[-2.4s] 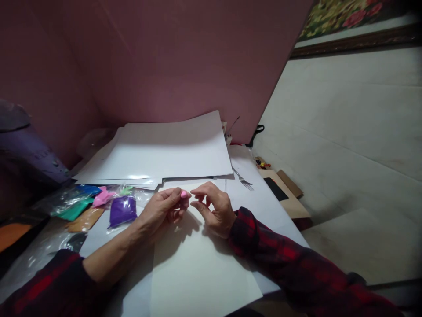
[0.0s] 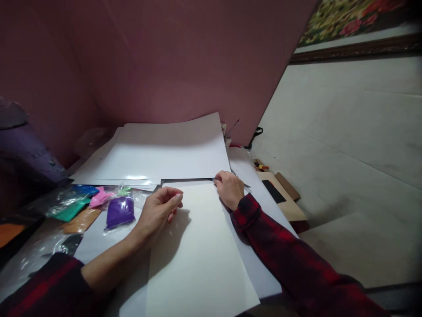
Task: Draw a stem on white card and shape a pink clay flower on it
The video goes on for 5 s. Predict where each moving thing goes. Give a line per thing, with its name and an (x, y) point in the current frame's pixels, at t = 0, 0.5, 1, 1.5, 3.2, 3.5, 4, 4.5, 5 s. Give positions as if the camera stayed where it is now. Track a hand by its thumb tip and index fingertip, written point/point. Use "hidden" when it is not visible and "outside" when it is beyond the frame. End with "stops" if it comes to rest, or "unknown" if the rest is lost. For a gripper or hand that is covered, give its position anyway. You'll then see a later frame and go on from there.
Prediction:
black pen: hidden (206, 179) (209, 181) (207, 184) (220, 179) (220, 179) (219, 178) (230, 158) (207, 182)
left hand: (186, 194)/(182, 196) (186, 193)/(182, 199) (180, 199)/(180, 195) (182, 195)/(180, 192) (141, 205)/(144, 203) (158, 200)/(162, 200) (182, 275)/(196, 241) (194, 268)/(201, 234) (200, 254)/(196, 243)
right hand: (216, 181)/(215, 180) (212, 181)/(211, 181) (216, 182)/(211, 182) (223, 169)/(223, 174) (212, 175)/(213, 185) (212, 174)/(214, 184) (212, 173)/(210, 182) (214, 158)/(215, 160) (194, 182)/(199, 184)

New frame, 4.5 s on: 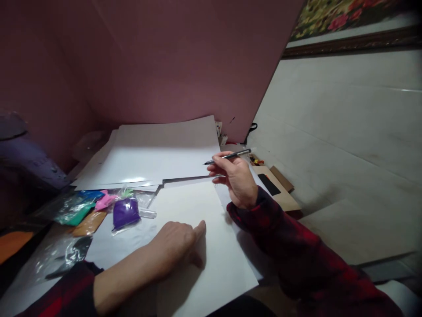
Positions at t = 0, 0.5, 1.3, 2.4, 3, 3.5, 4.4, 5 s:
black pen: (228, 157) (207, 180) (205, 180) (203, 180) (203, 181) (203, 182) (205, 183) (207, 186)
left hand: (199, 259)/(203, 229) (204, 246)/(199, 237) (200, 241)/(199, 239) stops
right hand: (213, 158)/(214, 159) (195, 180)/(199, 182) (193, 182)/(196, 185) (190, 183)/(193, 185) (191, 183)/(194, 187) (192, 184)/(194, 187) (194, 186)/(196, 189) (196, 189)/(199, 192)

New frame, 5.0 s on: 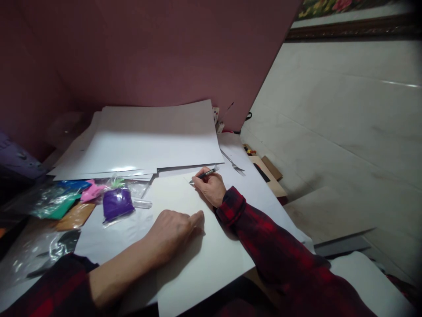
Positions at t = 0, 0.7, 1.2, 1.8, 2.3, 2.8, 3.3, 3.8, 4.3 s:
black pen: (205, 175) (208, 179) (211, 183) (215, 188) (219, 195) (223, 202) (225, 215) (227, 222) (228, 235)
left hand: (197, 228)/(196, 228) (197, 227)/(196, 228) (197, 227)/(196, 227) (196, 227)/(196, 227) (196, 215)/(196, 208) (189, 201)/(189, 199) (193, 207)/(190, 202) (191, 219)/(192, 208) (191, 218)/(192, 208)
right hand: (193, 178)/(196, 181) (197, 183)/(200, 186) (199, 186)/(202, 190) (202, 191)/(205, 195) (205, 197)/(209, 202) (208, 205)/(212, 209) (210, 216)/(214, 221) (210, 223)/(215, 230) (209, 236)/(214, 244)

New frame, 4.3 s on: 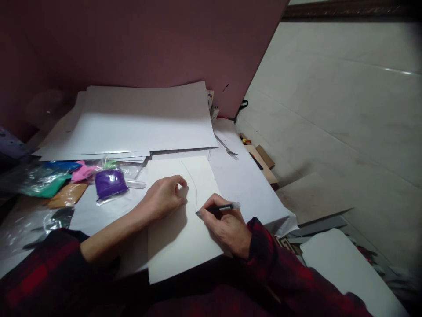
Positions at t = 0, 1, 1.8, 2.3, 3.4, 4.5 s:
black pen: (218, 209) (220, 229) (223, 242) (233, 250) (216, 240) (204, 156)
white card sheet: (183, 206) (183, 206) (183, 206) (183, 206) (186, 197) (186, 195)
left hand: (184, 197)/(185, 189) (185, 198)/(185, 188) (185, 198)/(185, 189) (185, 198)/(185, 189) (181, 182)/(180, 182) (177, 192)/(180, 193)
right hand: (201, 210)/(206, 217) (201, 234)/(206, 240) (202, 246)/(207, 254) (208, 253)/(212, 264) (213, 242)/(206, 242) (194, 154)/(199, 158)

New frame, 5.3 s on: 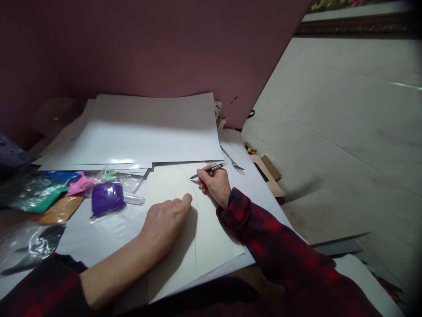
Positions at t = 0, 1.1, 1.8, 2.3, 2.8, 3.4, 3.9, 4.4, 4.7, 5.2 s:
black pen: (208, 171) (208, 171) (208, 172) (209, 173) (210, 174) (211, 175) (213, 177) (215, 180) (215, 181) (216, 184)
right hand: (197, 169)/(202, 173) (196, 171)/(201, 174) (197, 171)/(202, 175) (198, 173)/(203, 176) (199, 174)/(204, 177) (200, 176)/(205, 179) (201, 179)/(207, 181) (203, 182)/(208, 184) (204, 184)/(208, 186) (205, 186)/(210, 188)

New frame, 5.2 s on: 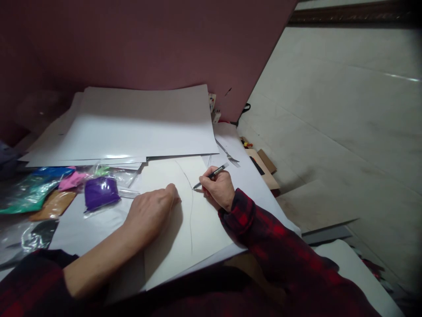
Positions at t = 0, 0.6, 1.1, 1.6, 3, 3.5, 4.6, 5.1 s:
black pen: (211, 176) (212, 180) (212, 183) (212, 186) (211, 193) (210, 196) (209, 203) (208, 204)
right hand: (199, 179)/(204, 181) (200, 183)/(206, 184) (201, 187)/(205, 188) (201, 190)/(206, 192) (200, 197)/(205, 200) (198, 201)/(204, 203) (197, 209)/(202, 211) (197, 211)/(202, 213)

